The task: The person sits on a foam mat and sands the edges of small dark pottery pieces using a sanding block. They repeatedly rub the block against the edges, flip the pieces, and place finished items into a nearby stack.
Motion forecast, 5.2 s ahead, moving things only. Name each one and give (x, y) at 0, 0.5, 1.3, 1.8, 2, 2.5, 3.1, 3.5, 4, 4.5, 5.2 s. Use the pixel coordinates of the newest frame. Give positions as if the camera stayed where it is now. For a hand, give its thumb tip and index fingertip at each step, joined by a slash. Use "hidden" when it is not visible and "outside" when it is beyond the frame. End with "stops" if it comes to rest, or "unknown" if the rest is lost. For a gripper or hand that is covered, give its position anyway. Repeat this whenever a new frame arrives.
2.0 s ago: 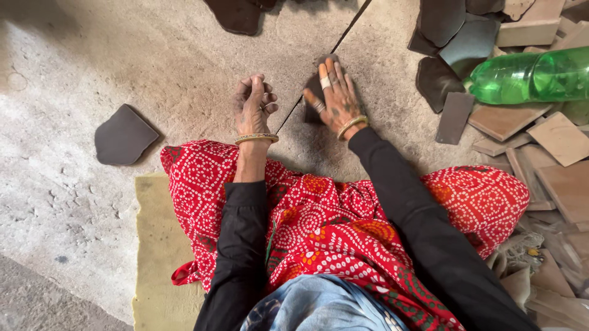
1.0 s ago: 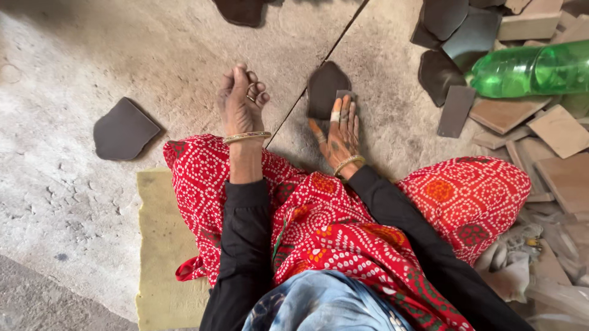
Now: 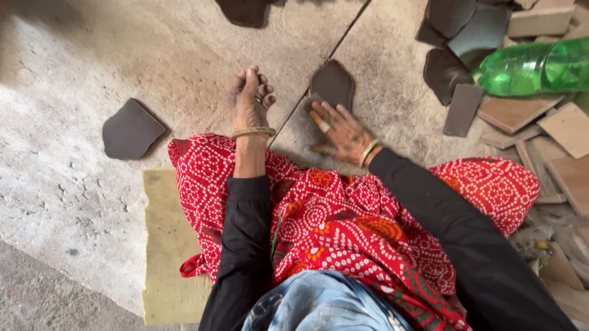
dark arch-shaped pottery tile: (332, 86) (349, 59) (306, 59) (300, 100) (304, 97) (303, 100) (310, 99) (320, 95) (326, 97) (313, 99) (316, 98)
small rectangular sanding block: (315, 102) (320, 79) (311, 104) (349, 109) (336, 109) (328, 111) (314, 92) (304, 78) (300, 88) (327, 81) (326, 88)
left hand: (252, 70)/(256, 70) (253, 69)/(257, 72) (299, 67)/(297, 23) (286, 98)/(272, 99) (314, 124)/(302, 103) (292, 114)/(277, 90) (300, 113)/(288, 90) (296, 119)/(291, 108) (305, 124)/(298, 114) (313, 123)/(303, 118) (315, 125)/(305, 117)
right hand: (311, 143)/(310, 103) (323, 117)/(318, 90) (300, 140)/(307, 113) (345, 123)/(346, 105) (351, 127)/(345, 112) (332, 123)/(331, 107) (316, 109)/(310, 88) (307, 104)/(303, 83) (319, 101)/(308, 81) (327, 105)/(322, 82) (331, 102)/(325, 81)

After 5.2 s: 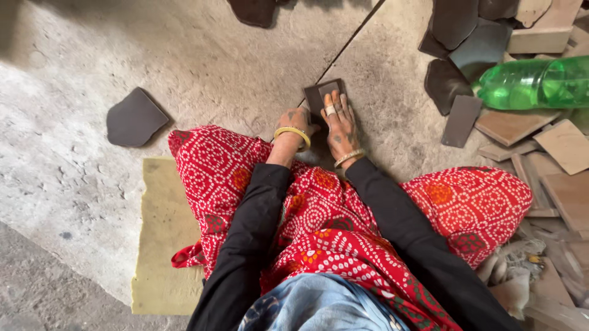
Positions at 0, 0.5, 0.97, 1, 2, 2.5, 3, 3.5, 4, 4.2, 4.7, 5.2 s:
dark arch-shaped pottery tile: (319, 102) (337, 101) (334, 98) (335, 97) (332, 103) (328, 104) (319, 111) (303, 96) (292, 99) (312, 95) (307, 98) (308, 100)
small rectangular sanding block: (329, 93) (312, 87) (308, 98) (309, 95) (320, 108) (322, 107) (323, 106) (302, 79) (314, 83) (318, 84) (329, 87) (336, 89)
left hand: (317, 129)/(307, 121) (298, 119)/(288, 115) (284, 93)/(284, 90) (285, 92)/(285, 88) (294, 102)/(294, 87) (300, 80)/(297, 75) (309, 76)/(312, 80) (263, 71)/(298, 75) (267, 76)/(303, 78) (269, 75)/(311, 77) (273, 75)/(314, 77) (285, 73)/(317, 79)
right hand: (333, 107)/(329, 86) (321, 112)/(312, 92) (334, 120)/(309, 97) (333, 118)/(309, 95) (332, 127)/(323, 104) (313, 131)/(318, 101) (310, 137)/(323, 109) (287, 124)/(288, 102) (293, 116)/(302, 94) (298, 118)/(304, 91) (311, 116)/(321, 93) (308, 114)/(323, 90)

